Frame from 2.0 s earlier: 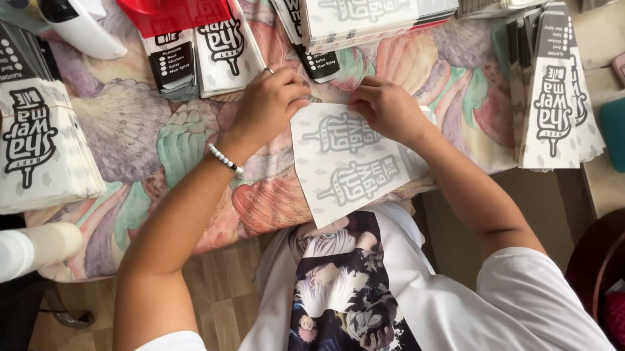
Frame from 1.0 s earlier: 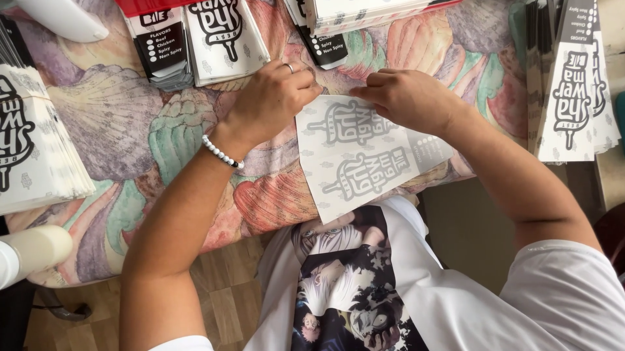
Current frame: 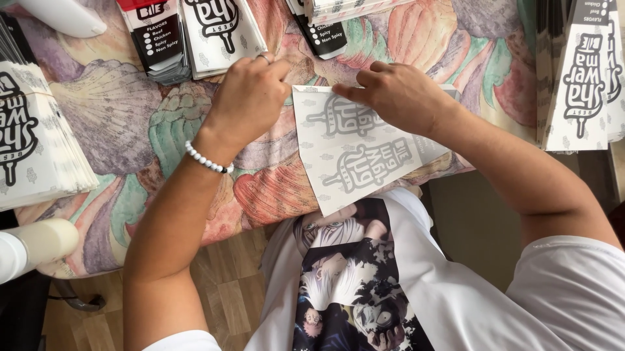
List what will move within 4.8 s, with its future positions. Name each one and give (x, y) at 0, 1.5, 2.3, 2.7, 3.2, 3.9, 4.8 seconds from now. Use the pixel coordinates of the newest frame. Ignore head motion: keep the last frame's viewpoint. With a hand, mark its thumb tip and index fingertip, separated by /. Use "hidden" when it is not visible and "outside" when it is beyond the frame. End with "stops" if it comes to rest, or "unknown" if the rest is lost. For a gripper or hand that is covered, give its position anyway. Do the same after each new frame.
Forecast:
printed shawarma paper wrapper: (363, 143) (376, 143) (379, 146) (380, 143) (373, 144) stops
left hand: (290, 82)/(286, 80) (323, 110)/(342, 82) (326, 106)/(357, 87) (331, 110)/(358, 85) (332, 108)/(345, 93) (321, 113)/(337, 89) (315, 113)/(336, 87)
right hand: (372, 90)/(336, 86) (431, 93)/(401, 85) (430, 92)/(402, 86) (476, 87)/(456, 90) (384, 104)/(379, 101) (364, 98)/(361, 97) (395, 98)/(392, 103)

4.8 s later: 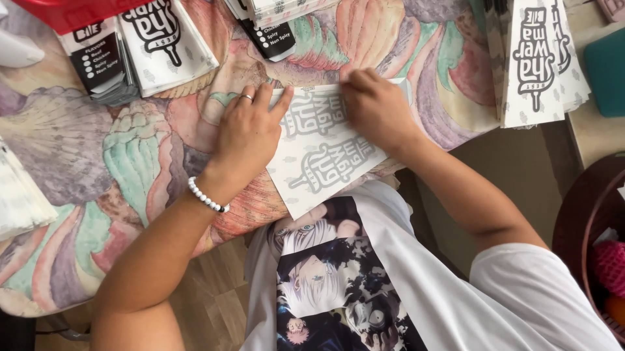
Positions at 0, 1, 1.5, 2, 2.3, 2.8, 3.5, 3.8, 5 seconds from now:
printed shawarma paper wrapper: (330, 144) (393, 109) (370, 48) (361, 111) (333, 94) (338, 87) (360, 95) (361, 98) (353, 102)
left hand: (272, 119)/(289, 91) (360, 84)/(346, 81) (327, 66)/(330, 50) (261, 100)/(269, 37) (274, 89)/(271, 69) (268, 86)/(269, 75) (295, 136)/(301, 130) (293, 137)/(295, 136) (296, 141)/(301, 143)
right hand: (349, 95)/(348, 100) (456, 95)/(484, 23) (414, 68)/(408, 58) (377, 44)/(366, 37) (346, 44)/(363, 48) (324, 121)/(320, 117) (330, 156)/(323, 146) (329, 139)/(328, 132) (352, 131)/(353, 133)

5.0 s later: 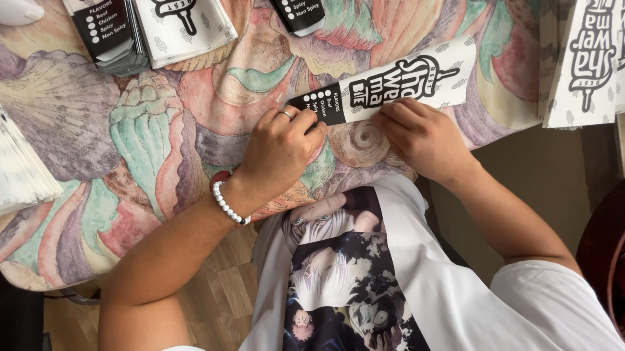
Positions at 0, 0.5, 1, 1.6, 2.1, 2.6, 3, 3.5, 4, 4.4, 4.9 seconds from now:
left hand: (317, 127)/(322, 129) (319, 129)/(324, 128) (321, 123)/(324, 116) (314, 123)/(323, 119) (313, 124)/(323, 120) (315, 125)/(322, 121) (299, 123)/(316, 126) (319, 133)/(326, 119) (315, 135)/(325, 119) (314, 133)/(327, 121) (316, 133)/(352, 114)
right hand: (379, 121)/(379, 122) (391, 116)/(392, 119) (413, 113)/(407, 113) (425, 108)/(418, 108) (429, 106)/(424, 109) (435, 107)/(433, 109) (412, 97)/(404, 94) (324, 83)/(348, 90) (349, 77)/(370, 82) (423, 43)/(416, 50) (419, 88)/(402, 93)

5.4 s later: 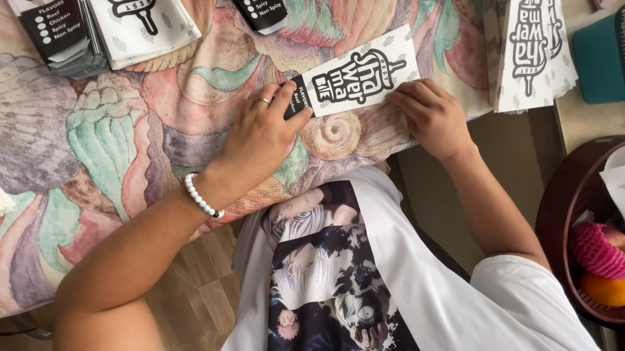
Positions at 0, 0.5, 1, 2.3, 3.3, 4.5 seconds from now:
printed shawarma paper wrapper: (347, 81) (352, 80) (341, 82) (352, 80) (422, 85) hidden
left hand: (275, 124)/(307, 112) (286, 119)/(305, 116) (284, 120)/(304, 110) (284, 129)/(289, 104) (324, 96)/(335, 94) (279, 7)/outside
right hand: (407, 96)/(389, 96) (401, 97)/(393, 99) (379, 89)/(357, 79) (401, 104)/(397, 109) (341, 101)/(347, 83) unknown

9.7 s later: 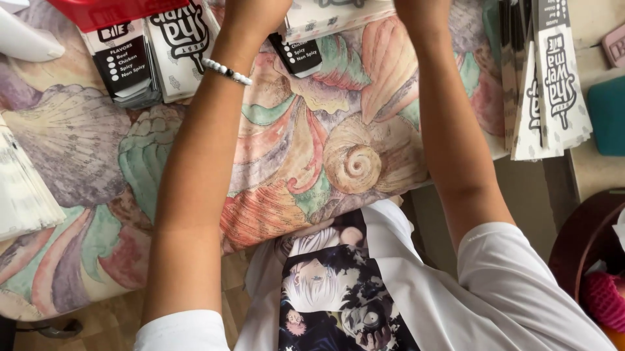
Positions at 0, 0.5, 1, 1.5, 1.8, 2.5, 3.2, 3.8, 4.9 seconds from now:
printed shawarma paper wrapper: hidden hidden (408, 19) (365, 56) (373, 72) (370, 50) (374, 60) (370, 58) (355, 62)

